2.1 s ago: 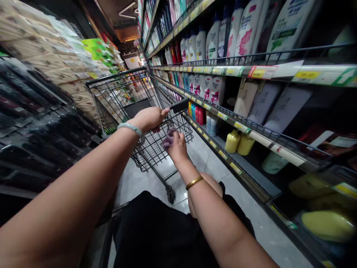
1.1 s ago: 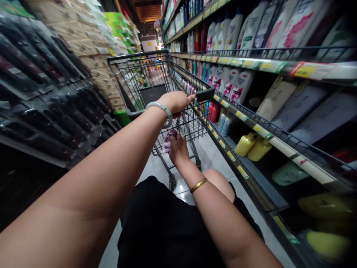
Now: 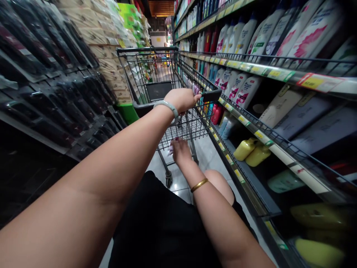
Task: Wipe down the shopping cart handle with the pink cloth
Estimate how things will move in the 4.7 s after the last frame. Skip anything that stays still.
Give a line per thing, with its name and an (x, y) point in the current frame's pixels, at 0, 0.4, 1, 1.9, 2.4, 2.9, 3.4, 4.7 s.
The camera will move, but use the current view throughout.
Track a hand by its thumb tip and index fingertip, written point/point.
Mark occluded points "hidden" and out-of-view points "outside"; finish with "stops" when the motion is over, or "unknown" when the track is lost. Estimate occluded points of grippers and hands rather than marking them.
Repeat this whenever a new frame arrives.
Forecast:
black wire shopping cart: (165, 89) (161, 88) (159, 90) (164, 97) (167, 93) (166, 98) (164, 101) (163, 113)
pink cloth: (173, 147) (196, 130) (193, 120) (193, 123) (192, 115) (181, 130) (178, 123) (166, 100)
left hand: (201, 96)/(190, 107) (194, 98)/(181, 109) (185, 103)/(168, 115) (152, 111)/(142, 115) (188, 107)/(172, 114) (170, 109)/(159, 115) (157, 110)/(149, 113) (168, 88)/(158, 98)
right hand: (174, 147)/(171, 145) (195, 136)/(191, 128) (193, 126)/(189, 116) (192, 122)/(195, 114) (191, 118)/(196, 109) (182, 130)/(183, 121) (179, 125)/(183, 116) (167, 102)/(170, 94)

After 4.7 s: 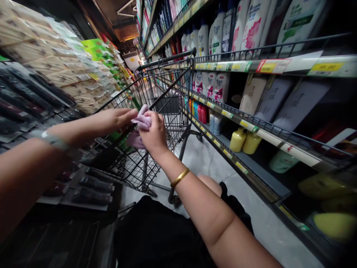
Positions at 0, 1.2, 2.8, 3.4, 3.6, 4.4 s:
pink cloth: (140, 125) (162, 142) (155, 122) (176, 135) (174, 132) (174, 122)
left hand: (138, 114)/(133, 124) (153, 108)/(154, 116) (150, 111)/(143, 123) (160, 104)/(159, 116) (159, 104)/(159, 120) (156, 106)/(161, 119)
right hand: (142, 126)/(142, 119) (162, 136)/(163, 132) (158, 120)/(159, 115) (179, 130)/(181, 128) (175, 126)/(177, 122) (171, 121)/(175, 116)

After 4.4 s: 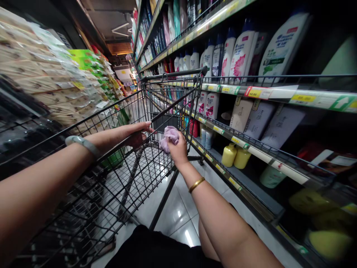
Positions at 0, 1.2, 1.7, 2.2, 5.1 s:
black wire shopping cart: (131, 156) (132, 159) (135, 159) (136, 162) (126, 163)
pink cloth: (169, 138) (184, 127) (179, 116) (189, 113) (164, 148)
left hand: (152, 122)/(156, 135) (154, 123)/(161, 138) (153, 125)/(159, 140) (150, 130)/(158, 146) (148, 129)/(153, 141)
right hand: (167, 138)/(171, 132) (184, 125)/(189, 121) (179, 122)/(180, 113) (191, 118)/(192, 106) (161, 145)/(165, 140)

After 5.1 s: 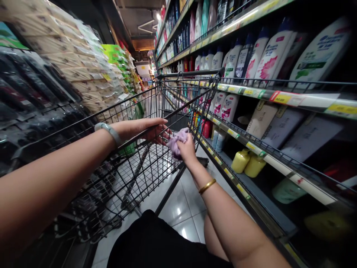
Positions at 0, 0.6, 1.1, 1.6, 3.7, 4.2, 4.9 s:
black wire shopping cart: (145, 150) (144, 151) (143, 151) (142, 151) (146, 152) (142, 149) (145, 143)
pink cloth: (178, 142) (171, 167) (170, 172) (167, 176) (131, 191) (145, 170) (162, 147)
left hand: (168, 122)/(170, 134) (167, 123)/(170, 135) (167, 122)/(170, 134) (167, 121)/(168, 135) (167, 122)/(161, 128) (158, 118)/(149, 126) (147, 122)/(136, 129)
right hand: (176, 139)/(180, 135) (170, 151)/(169, 150) (168, 161)/(169, 156) (163, 167)/(165, 161) (127, 202)/(126, 203) (148, 177)/(145, 176) (164, 156)/(159, 152)

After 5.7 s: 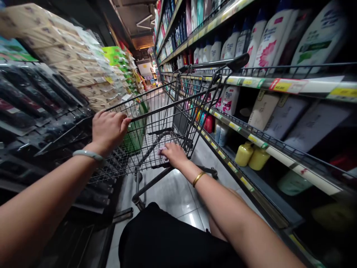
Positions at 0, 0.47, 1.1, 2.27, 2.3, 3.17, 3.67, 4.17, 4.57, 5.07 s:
black wire shopping cart: (151, 134) (141, 131) (141, 137) (109, 155) (107, 157) (119, 147) (118, 144) (117, 149) (105, 157) (88, 169)
pink cloth: (162, 153) (168, 133) (195, 109) (181, 144) (178, 149) (172, 167) (185, 141) (223, 68) hidden (214, 142)
left hand: (133, 118)/(127, 123) (171, 100)/(167, 112) (164, 104)/(162, 119) (148, 117)/(147, 134) (148, 118)/(147, 134) (201, 125)/(186, 120) (190, 121)/(179, 126) (173, 119)/(171, 133) (166, 121)/(167, 135) (208, 151)/(182, 123)
right hand: (163, 154)/(161, 153) (170, 138)/(165, 135) (193, 117)/(189, 111) (185, 150)/(182, 149) (184, 154)/(182, 153) (171, 167)/(171, 169) (178, 154)/(177, 152) (214, 99)/(204, 99) unknown

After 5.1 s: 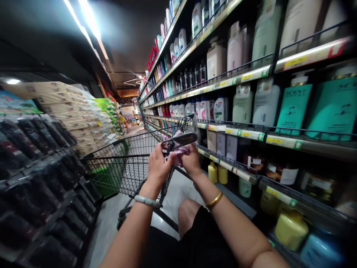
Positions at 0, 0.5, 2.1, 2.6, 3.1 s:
black wire shopping cart: (134, 164) (130, 167) (152, 167) (150, 167) (148, 167)
pink cloth: (180, 153) (164, 141) (168, 162) (161, 182) (151, 213)
left hand: (175, 151)/(167, 146) (165, 164)/(152, 156) (135, 179)/(125, 177) unknown
right hand: (176, 152)/(175, 145) (164, 150)/(162, 147) (165, 166)/(166, 155) (160, 184)/(162, 177) (150, 210)/(154, 201)

